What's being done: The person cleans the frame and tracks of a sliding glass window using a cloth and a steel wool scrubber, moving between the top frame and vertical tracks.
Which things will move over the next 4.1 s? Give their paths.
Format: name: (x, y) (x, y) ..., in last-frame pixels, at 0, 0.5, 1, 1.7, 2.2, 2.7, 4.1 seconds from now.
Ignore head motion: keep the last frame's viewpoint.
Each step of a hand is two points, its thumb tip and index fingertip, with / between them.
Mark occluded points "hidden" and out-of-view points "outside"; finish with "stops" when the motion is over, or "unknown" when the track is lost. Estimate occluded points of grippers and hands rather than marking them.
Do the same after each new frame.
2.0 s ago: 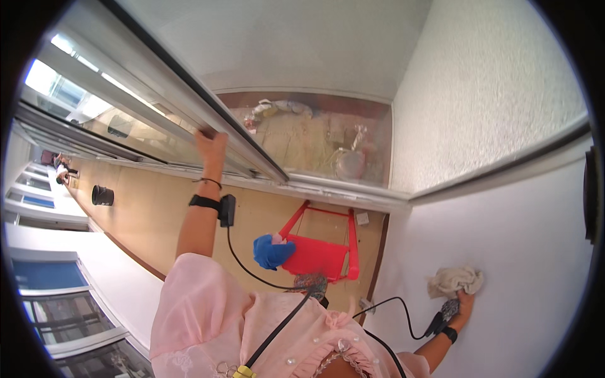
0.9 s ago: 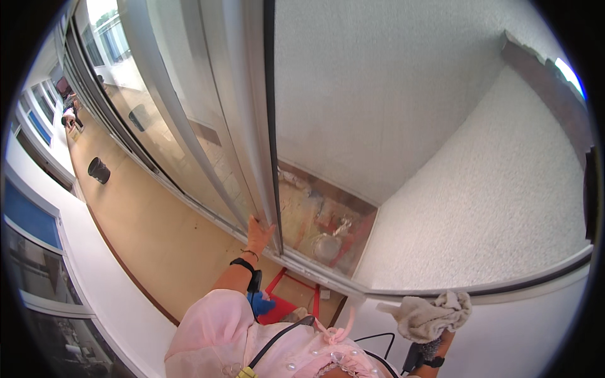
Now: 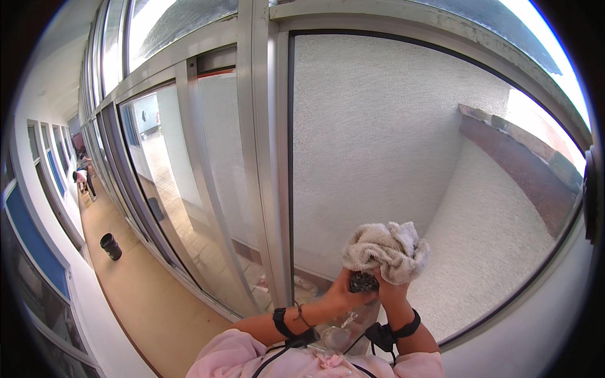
off-white cleaning cloth: (386, 250) (573, 139) (496, 49) (483, 38) hidden hidden (327, 6)
steel wool scrubber: (363, 281) (256, 211) (273, 200) (270, 198) (267, 194) (270, 197) (287, 203)
left hand: (373, 297)/(366, 264) (263, 216)/(249, 204) (278, 202)/(271, 193) (272, 196)/(265, 184) (268, 191)/(260, 181) (274, 194)/(265, 184) (292, 208)/(289, 198)

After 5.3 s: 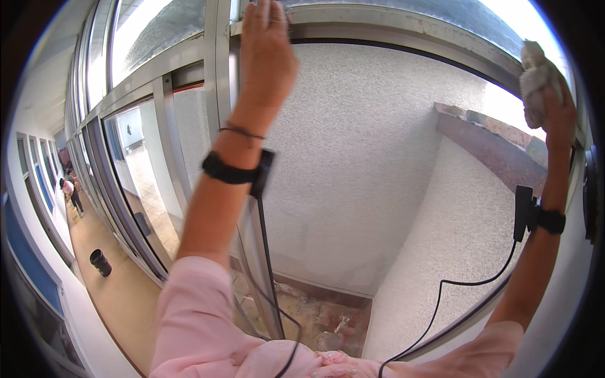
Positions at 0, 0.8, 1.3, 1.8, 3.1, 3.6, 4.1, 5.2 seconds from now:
off-white cleaning cloth: (537, 83) (512, 274) (514, 276) (512, 276) (505, 271) (509, 271) stops
steel wool scrubber: (280, 17) (327, 18) (243, 28) (262, 35) (336, 27) (433, 41) (352, 26) (223, 37)
left hand: (279, 28)/outside (332, 28)/(338, 6) (271, 27)/(262, 8) outside (343, 14)/(325, 8) (427, 42)/(438, 22) (348, 27)/(360, 8) (206, 48)/(220, 22)
right hand: (545, 91)/(551, 77) (535, 270)/(539, 261) (524, 273)/(531, 261) (530, 266)/(526, 261) (527, 264)/(526, 255) (535, 262)/(534, 252) (536, 263)/(534, 253) (530, 262)/(529, 253)

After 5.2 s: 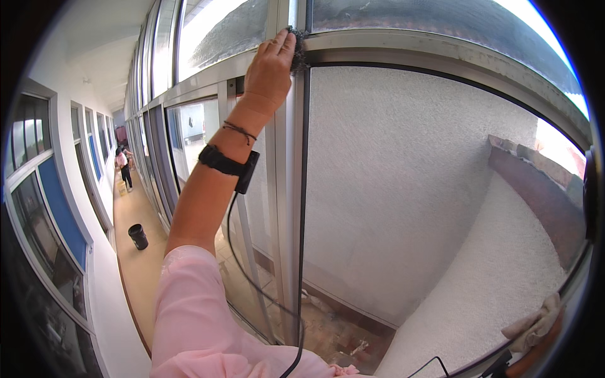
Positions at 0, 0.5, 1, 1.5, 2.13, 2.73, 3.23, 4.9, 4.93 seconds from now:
off-white cleaning cloth: (535, 324) (531, 326) (526, 328) (494, 347) (461, 352) (362, 309) (283, 248) (296, 230) (297, 230)
steel wool scrubber: (296, 50) (301, 68) (354, 48) (302, 43) (289, 52) (380, 272) (488, 197) (456, 65) (430, 55)
left hand: (280, 58)/(292, 36) (287, 66)/(301, 53) (333, 46)/(349, 25) (293, 33)/(312, 31) (276, 61)/(289, 48) (358, 320)/(354, 270) (294, 260)/(291, 243) (301, 235)/(291, 212) (301, 235)/(291, 211)

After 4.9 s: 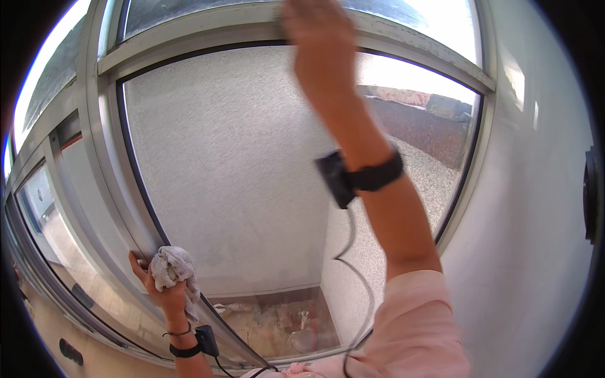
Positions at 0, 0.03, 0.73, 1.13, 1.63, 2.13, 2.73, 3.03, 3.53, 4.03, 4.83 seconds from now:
off-white cleaning cloth: (173, 269) (174, 269) (170, 269) (164, 270) (166, 262) (166, 262) (156, 267) (160, 266) (154, 268) (157, 272) (166, 270)
steel wool scrubber: (286, 24) (255, 20) (328, 16) (400, 46) (480, 72) (490, 81) (453, 62) (493, 91) (476, 80) (486, 79) (429, 49)
left hand: (180, 271)/(157, 254) (180, 271)/(157, 253) (174, 269)/(148, 251) (172, 267)/(145, 249) (171, 266)/(141, 246) (167, 264)/(143, 247) (161, 263)/(134, 247) (163, 265)/(136, 248) (156, 267)/(127, 249) (162, 272)/(134, 254) (168, 270)/(139, 253)
right hand: (351, 28)/(326, 3) (324, 24)/outside (342, 40)/(329, 5) (453, 69)/(447, 45) (487, 87)/(487, 65) (494, 94)/(496, 73) (473, 81)/(472, 57) (490, 93)/(492, 71) (473, 94)/(471, 75) (488, 86)/(489, 68) (438, 62)/(441, 39)

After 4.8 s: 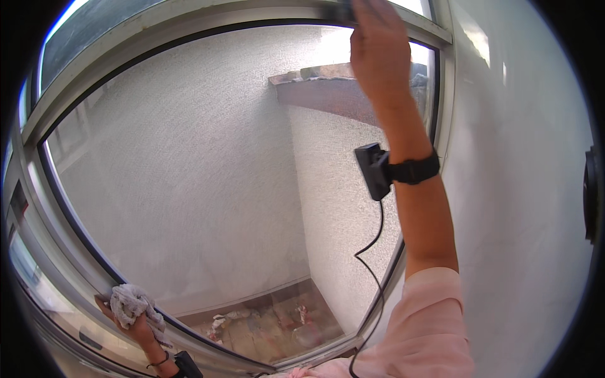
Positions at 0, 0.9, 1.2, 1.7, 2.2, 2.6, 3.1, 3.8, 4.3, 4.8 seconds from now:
off-white cleaning cloth: (132, 305) (136, 307) (137, 306) (142, 299) (140, 301) (140, 300) (144, 297) stops
steel wool scrubber: (347, 10) (167, 36) (169, 28) outside (166, 32) (191, 8) (155, 45) (95, 47) (91, 70) (104, 69)
left hand: (135, 305)/(105, 294) (143, 304)/(118, 293) (143, 304)/(119, 294) (147, 302)/(124, 291) (149, 300)/(128, 292) (148, 300)/(129, 291) (151, 299)/(132, 291) stops
right hand: (363, 24)/outside (182, 17)/outside (196, 18)/(176, 1) outside (158, 16)/(165, 8) (164, 6)/(168, 5) (128, 32)/(134, 23) (82, 54)/(84, 50) (69, 79)/(68, 77) (77, 71)/(77, 72)

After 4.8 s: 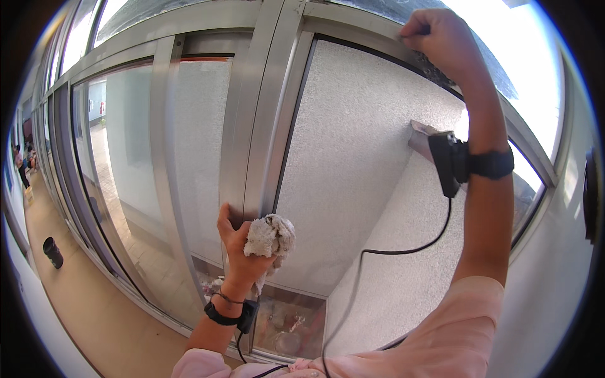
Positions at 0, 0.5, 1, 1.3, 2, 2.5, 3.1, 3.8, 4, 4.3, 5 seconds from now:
steel wool scrubber: (430, 62) (372, 22) (318, 33) (309, 20) (382, 26) (385, 46) (442, 64) (401, 47) (404, 50) (421, 55) (367, 35)
right hand: (402, 32)/(396, 29) (364, 10)/(364, 6) (294, 7)/(293, 5) (295, 10)/(287, 6) (375, 17)/(370, 15) (365, 28)/(362, 24) (416, 31)/(414, 25) (379, 19)/(376, 17) (383, 19)/(384, 16) (411, 36)/(410, 34) (380, 40)/(370, 28)

